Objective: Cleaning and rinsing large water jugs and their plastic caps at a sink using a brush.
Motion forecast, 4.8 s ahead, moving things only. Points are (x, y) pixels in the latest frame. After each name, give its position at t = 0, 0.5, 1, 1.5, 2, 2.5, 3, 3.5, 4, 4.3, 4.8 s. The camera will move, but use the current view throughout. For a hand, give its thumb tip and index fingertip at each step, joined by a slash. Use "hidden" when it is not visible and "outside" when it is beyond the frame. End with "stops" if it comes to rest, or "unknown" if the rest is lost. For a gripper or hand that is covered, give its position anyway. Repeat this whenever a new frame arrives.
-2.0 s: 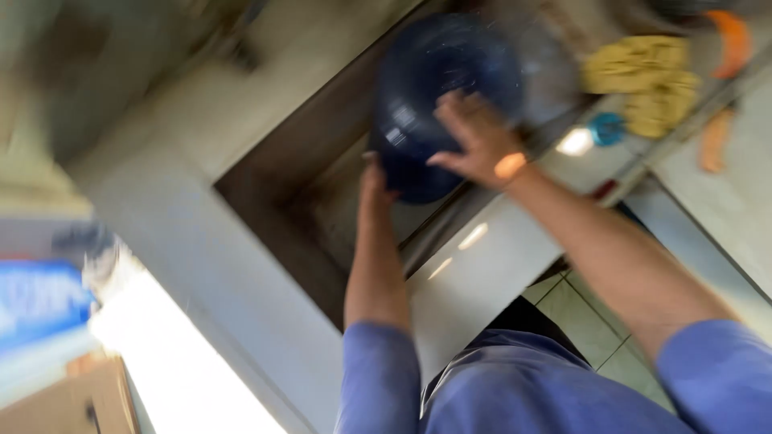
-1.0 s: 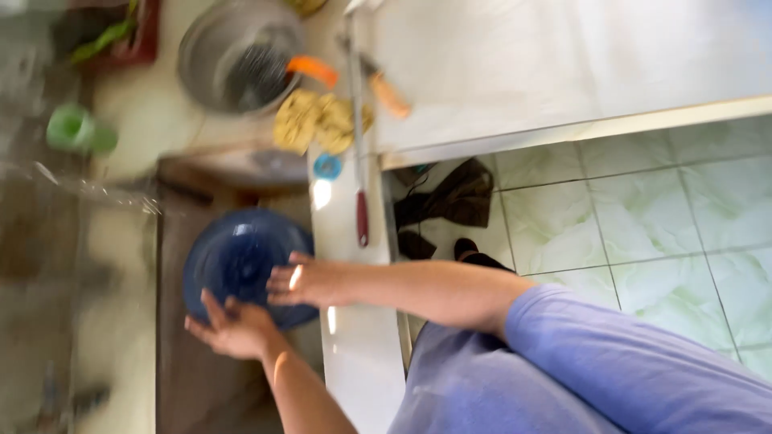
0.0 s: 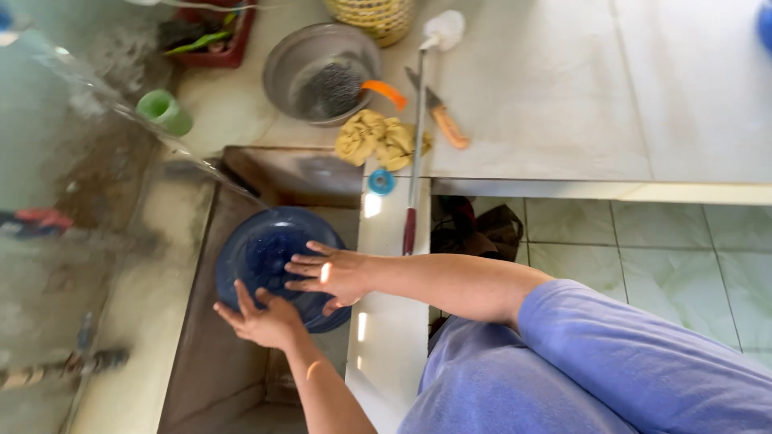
large blue water jug: (281, 265) (283, 273) (295, 271) (279, 284) (283, 278) (285, 279) (285, 282) (291, 282) (287, 278) (285, 278) (282, 283)
left hand: (260, 294)/(239, 285) (249, 285)/(235, 275) (254, 290)/(236, 283) (251, 294)/(232, 288) (251, 292)/(226, 292) (244, 300)/(222, 297) (246, 288)/(213, 295) (237, 289)/(223, 285) (257, 284)/(227, 276) (257, 282)/(230, 274) (236, 301)/(216, 300)
right hand: (331, 316)/(289, 286) (322, 329)/(281, 308) (296, 308)/(277, 266) (297, 324)/(266, 286) (284, 317)/(254, 281) (290, 328)/(254, 297) (299, 289)/(280, 270) (308, 302)/(273, 283) (323, 325)/(276, 293) (327, 319)/(283, 289) (317, 333)/(285, 287)

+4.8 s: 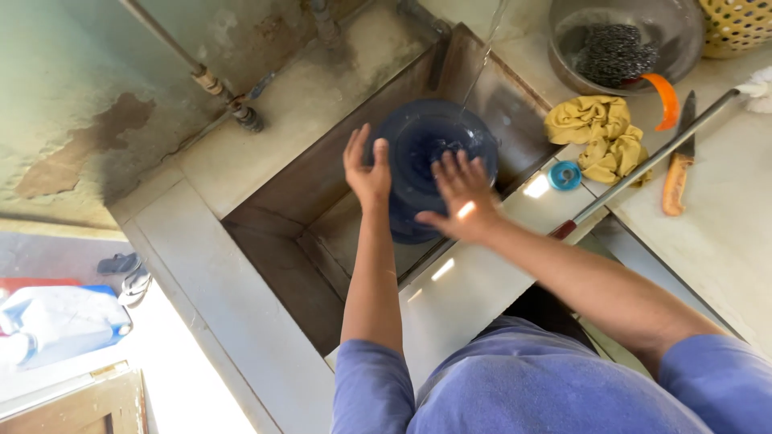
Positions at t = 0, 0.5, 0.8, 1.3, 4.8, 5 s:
large blue water jug: (432, 166) (417, 159) (426, 173) (385, 102) (466, 235) (528, 253)
left hand: (385, 143)/(372, 127) (387, 169)/(362, 149) (382, 183)/(361, 159) (304, 174)/(322, 153) unknown
right hand: (420, 231)/(429, 170) (412, 201)/(404, 152) (466, 155)/(494, 133) (566, 97)/(502, 53) (666, 410)/(655, 310) outside/(718, 350)

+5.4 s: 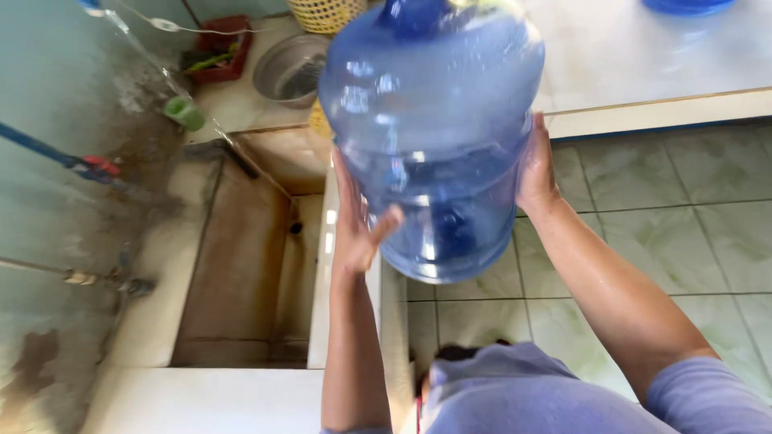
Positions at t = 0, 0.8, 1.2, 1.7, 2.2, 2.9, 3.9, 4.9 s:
large blue water jug: (434, 133) (492, 82) (499, 127) stops
small blue plastic cap: (355, 127) (355, 127) (355, 127) (331, 173) (274, 165) (273, 133) (247, 252) (255, 264)
orange scrub brush: (351, 64) (351, 64) (351, 64) (351, 64) (329, 108) (279, 122) (221, 237) (234, 247)
left hand: (406, 215)/(333, 147) (431, 48)/(424, 39) (428, 110)/(419, 105) (357, 201)/(344, 189) (281, 180)/(294, 179) (297, 157)/(301, 163) (250, 275)/(266, 246) (259, 279)/(281, 266)
right hand: (537, 113)/(497, 97) (566, 47)/(550, 43) (521, 121)/(527, 128) (333, 165)/(329, 156) (348, 106)/(342, 98) (300, 135)/(297, 133) (274, 240)/(266, 235) (278, 245)/(270, 242)

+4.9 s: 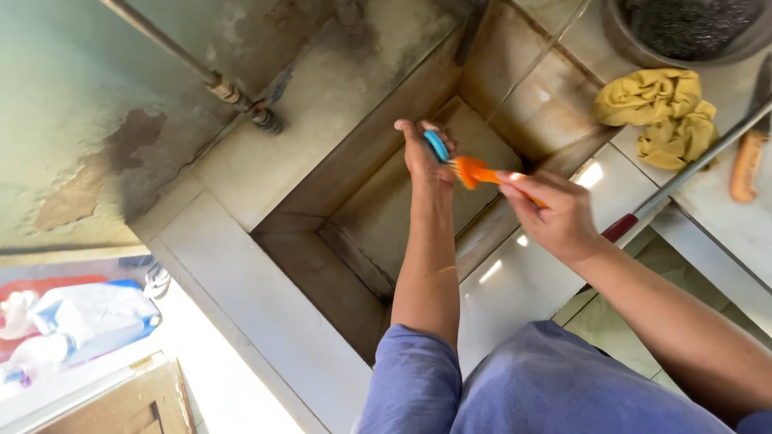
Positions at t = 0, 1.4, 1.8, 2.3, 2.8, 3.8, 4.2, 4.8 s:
small blue plastic cap: (435, 146) (461, 141) (466, 126) (489, 110) (492, 108) (478, 105) (471, 111) (462, 118)
orange scrub brush: (480, 175) (464, 118) (491, 105) (532, 102) (541, 132) (513, 125) (520, 116) (509, 140)
left hand: (397, 120)/(433, 129) (418, 100)/(446, 107) (444, 100)/(471, 93) (474, 100)/(490, 89) (471, 98)/(483, 89) (417, 99)/(478, 95) (446, 119)/(516, 105) (442, 90)/(444, 95)
right hand: (502, 178)/(500, 166) (499, 142)/(499, 135) (519, 130)/(519, 113) (550, 124)/(550, 106) (553, 149)/(552, 132) (533, 147)/(529, 132) (538, 151)/(536, 132) (523, 163)/(516, 151)

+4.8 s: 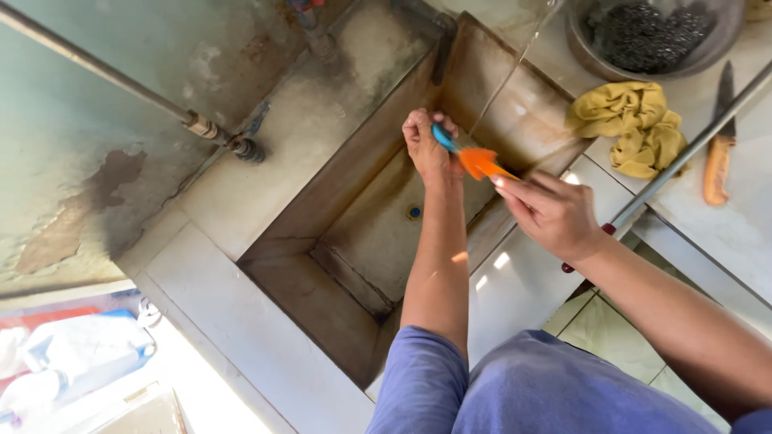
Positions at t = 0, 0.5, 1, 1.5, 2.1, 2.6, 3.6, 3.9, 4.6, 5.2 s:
small blue plastic cap: (444, 137) (443, 144) (436, 138) (459, 145) (438, 120) (537, 20) outside outside (427, 89) (436, 110)
orange scrub brush: (485, 165) (487, 173) (487, 165) (453, 124) (465, 136) outside (644, 12) stops
white and green toothbrush: hidden hidden hidden hidden hidden hidden outside outside (467, 115) (458, 112)
left hand: (423, 110)/(426, 114) (384, 123)/(418, 131) (385, 117)/(419, 116) (405, 119)/(457, 85) (407, 108)/(443, 83) (569, 1)/(557, 14) outside outside (384, 67)/(439, 47) (396, 68)/(429, 89)
right hand: (504, 183)/(496, 172) (504, 189)/(500, 176) (510, 186)/(506, 172) (484, 143)/(479, 128) (488, 150)/(482, 133) (628, 2)/outside (638, 19)/outside (602, 9)/outside (495, 135)/(487, 117) (492, 141)/(483, 124)

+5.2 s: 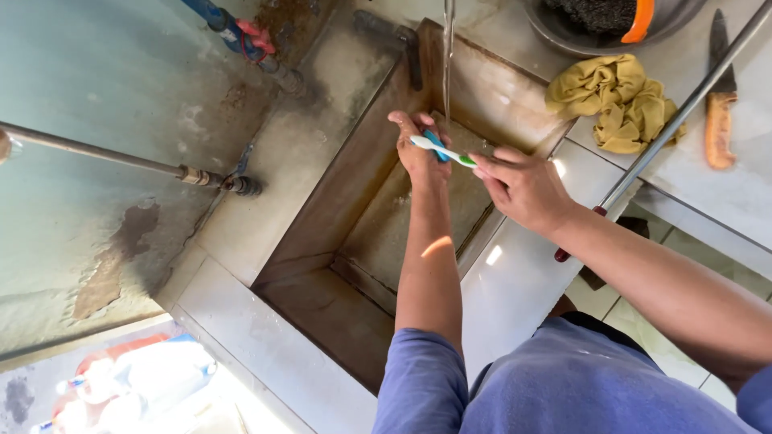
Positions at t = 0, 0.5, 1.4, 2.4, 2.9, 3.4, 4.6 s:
small blue plastic cap: (435, 145) (432, 146) (434, 148) (447, 155) (450, 156) (437, 138) hidden
white and green toothbrush: (451, 154) (475, 169) (465, 166) (466, 140) (473, 132) (450, 159) (476, 142)
left hand: (390, 112)/(426, 125) (381, 121)/(423, 127) (397, 125)/(432, 125) (413, 124)/(458, 136) (419, 123)/(465, 138) (405, 130)/(438, 126) (435, 127)/(455, 131)
right hand: (490, 177)/(478, 162) (501, 187)/(493, 164) (492, 174)/(483, 165) (499, 128)/(480, 125) (505, 131)/(484, 123) (469, 200)/(467, 199) (507, 156)/(514, 162)

